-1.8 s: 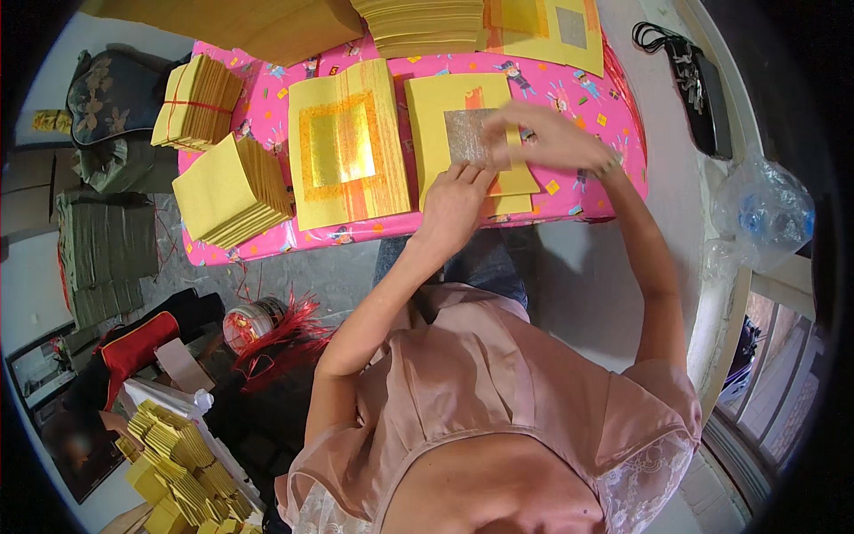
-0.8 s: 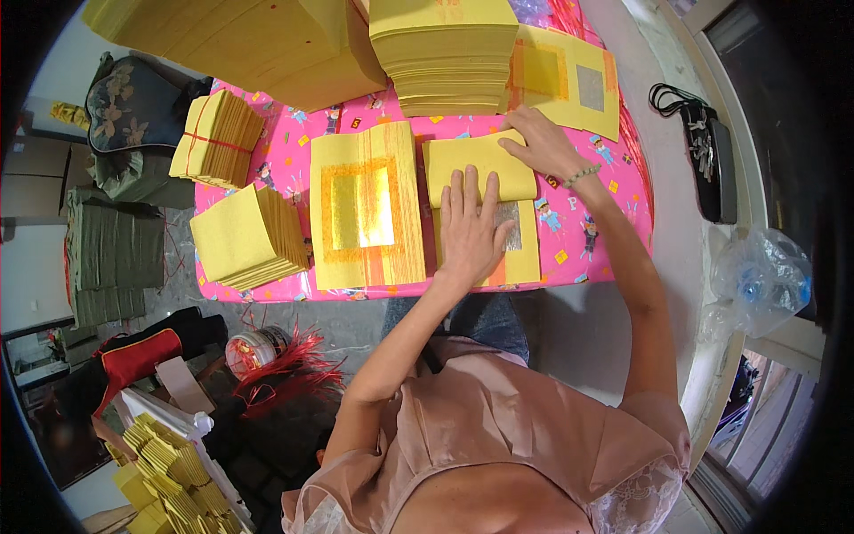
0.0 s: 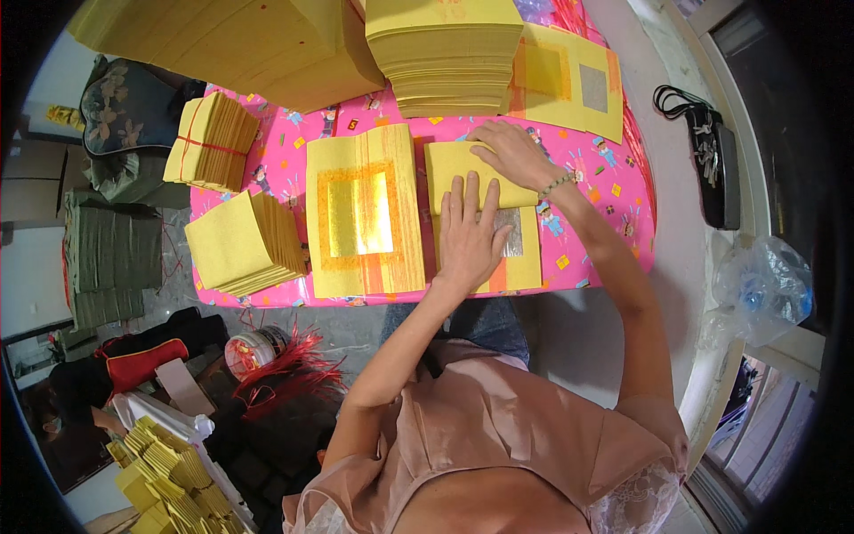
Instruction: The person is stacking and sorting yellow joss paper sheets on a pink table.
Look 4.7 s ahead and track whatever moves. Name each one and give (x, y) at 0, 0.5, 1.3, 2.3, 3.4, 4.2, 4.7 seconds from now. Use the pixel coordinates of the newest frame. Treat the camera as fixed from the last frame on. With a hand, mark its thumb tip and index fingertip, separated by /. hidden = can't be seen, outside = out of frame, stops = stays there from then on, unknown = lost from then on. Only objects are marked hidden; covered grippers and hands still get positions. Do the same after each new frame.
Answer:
yellow joss paper with silver foil: (480, 176) (480, 175) (482, 176) (524, 199) (602, 206) stops
yellow joss paper with silver foil: (515, 248) (515, 248) (515, 248) (515, 248) (488, 224) (487, 223) (484, 201)
right hand: (476, 152)/(475, 141) (499, 180)/(492, 153) unknown

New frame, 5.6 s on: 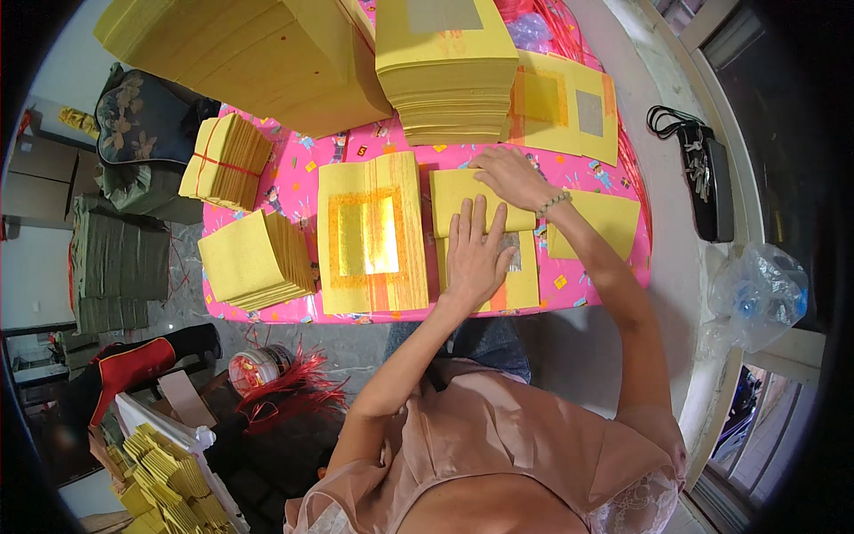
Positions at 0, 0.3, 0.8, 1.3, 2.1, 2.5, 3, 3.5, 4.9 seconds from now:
yellow joss paper with silver foil: (482, 200) (482, 202) (484, 201) (481, 201) (481, 203) (480, 203) (481, 205) (483, 199) (531, 198)
left hand: (512, 250)/(503, 205) (510, 251)/(501, 207) (510, 250)/(502, 208) (506, 244)/(500, 208) (492, 255)/(479, 216) (492, 257)/(486, 217) (495, 258)/(489, 219) (496, 256)/(486, 218) (482, 211)/(483, 203)
right hand: (478, 177)/(476, 166) (478, 179)/(475, 169) (480, 179)/(477, 165) (519, 251)/(512, 221) (508, 254)/(495, 226) (517, 252)/(508, 223) (526, 251)/(521, 235) (510, 229)/(511, 220) (595, 219)/(594, 214)

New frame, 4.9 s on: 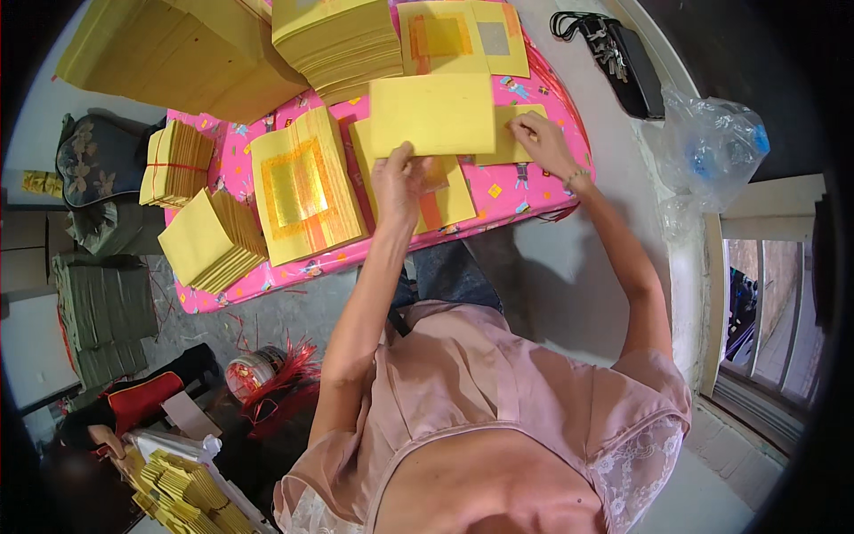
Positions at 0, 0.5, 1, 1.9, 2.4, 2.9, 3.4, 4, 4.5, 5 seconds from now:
yellow joss paper with silver foil: (432, 115) (503, 123) (510, 127) stops
yellow joss paper with silver foil: (430, 183) (430, 183) (430, 183) (430, 183) (430, 183) (430, 183) (430, 183) (390, 182) (385, 172) (407, 167)
left hand: (395, 144)/(396, 137) (486, 147)/(486, 146) (486, 180)/(492, 144) (491, 192)/(489, 158) (428, 236)/(424, 205) (422, 225)/(421, 212) (422, 232)/(422, 211) (417, 230)/(419, 212) (422, 214)/(423, 186) (389, 224)/(384, 209)
right hand: (517, 129)/(516, 126) (534, 106)/(520, 107) (535, 108)/(533, 95) (524, 129)/(527, 111) (462, 221)/(456, 202) (464, 216)/(464, 202) (462, 219)/(461, 199) (460, 213)/(464, 196) (455, 202)/(455, 185) (481, 84)/(449, 81)

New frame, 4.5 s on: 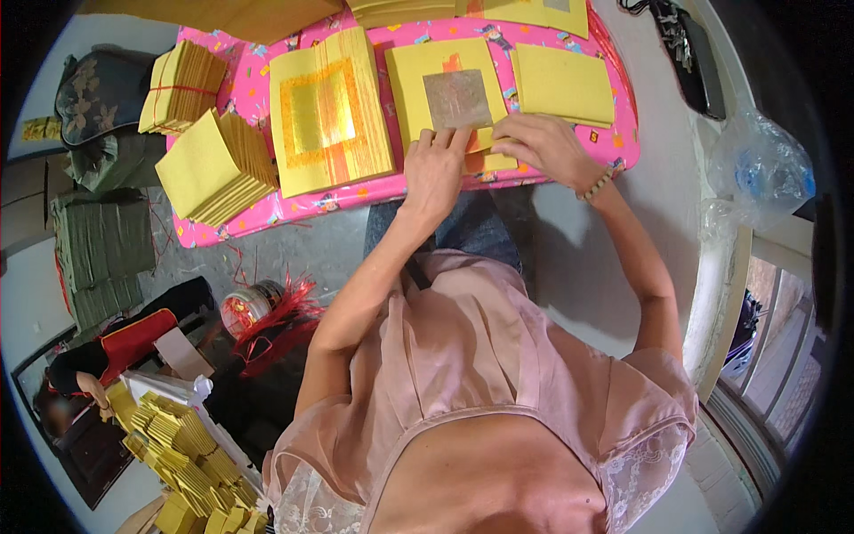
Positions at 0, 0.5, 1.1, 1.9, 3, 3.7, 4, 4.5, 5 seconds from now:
yellow joss paper with silver foil: (448, 99) (473, 98) (478, 118) (490, 129) (493, 123) (489, 142) (485, 143) (490, 144) (488, 130)
left hand: (458, 156)/(464, 126) (426, 161)/(424, 143) (436, 158)/(416, 138) (471, 149)/(463, 109) (472, 132)/(457, 95) (467, 133)/(462, 106) (464, 132)/(460, 104) (464, 127)/(464, 106) (465, 115)/(467, 97)
right hand: (499, 149)/(500, 132) (547, 33)/(508, 23) (521, 29)/(495, 57) (478, 87)/(441, 85) (495, 132)/(505, 94) (533, 103)/(526, 108) (530, 119)/(517, 117) (514, 163)/(503, 167) (514, 172)/(504, 170)

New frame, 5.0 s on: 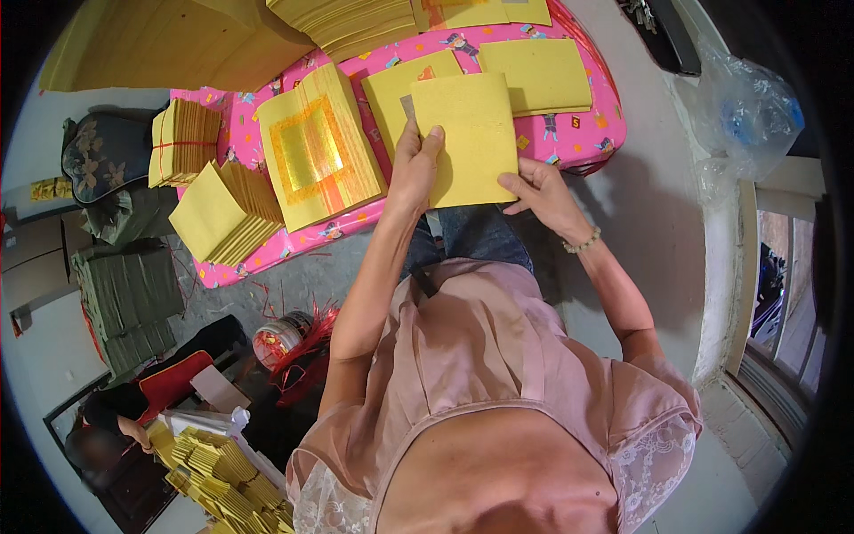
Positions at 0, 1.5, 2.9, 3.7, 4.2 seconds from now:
yellow joss paper with silver foil: (466, 139) (533, 83) (538, 71) stops
yellow joss paper with silver foil: (394, 104) (394, 104) (394, 104) (416, 125) (408, 115)
left hand: (442, 129)/(443, 110) (512, 74)/(487, 57) (444, 186)/(440, 174) (443, 186)/(442, 175) (440, 175)/(436, 165)
right hand: (499, 174)/(491, 175) (572, 84)/(580, 82) (486, 169)/(488, 158) (484, 165)/(488, 159) (475, 161)/(473, 147)

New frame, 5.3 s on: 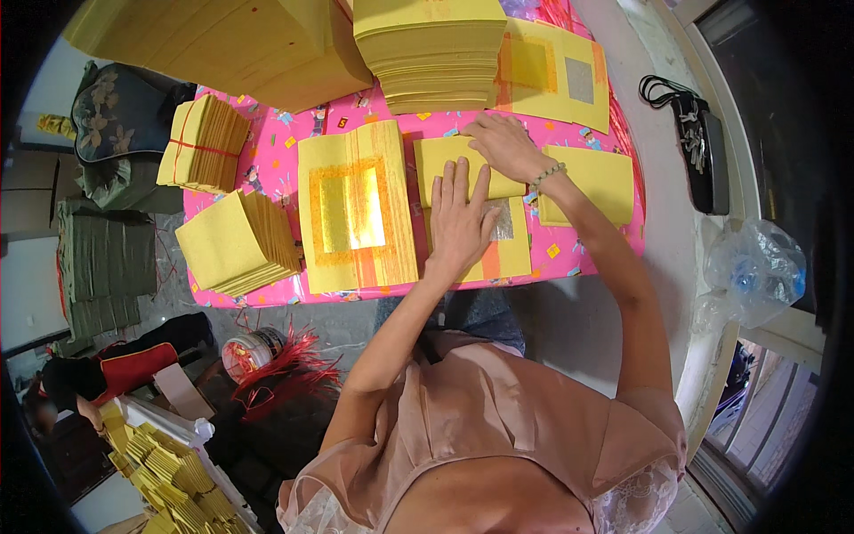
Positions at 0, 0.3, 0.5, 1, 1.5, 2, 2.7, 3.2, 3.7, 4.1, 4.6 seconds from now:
yellow joss paper with silver foil: (470, 170) (468, 170) (468, 171) (467, 168) (466, 167) (466, 164) (459, 156) (582, 178) (572, 180) stops
right hand: (474, 145)/(467, 133) (471, 146)/(463, 133) (469, 149)/(464, 133) (500, 217)/(493, 188) (497, 223)/(491, 189) (485, 204)/(482, 182) (482, 194)/(486, 172) (616, 202)/(627, 182) (604, 195)/(616, 181) (586, 191)/(606, 162) (583, 188)/(596, 161)

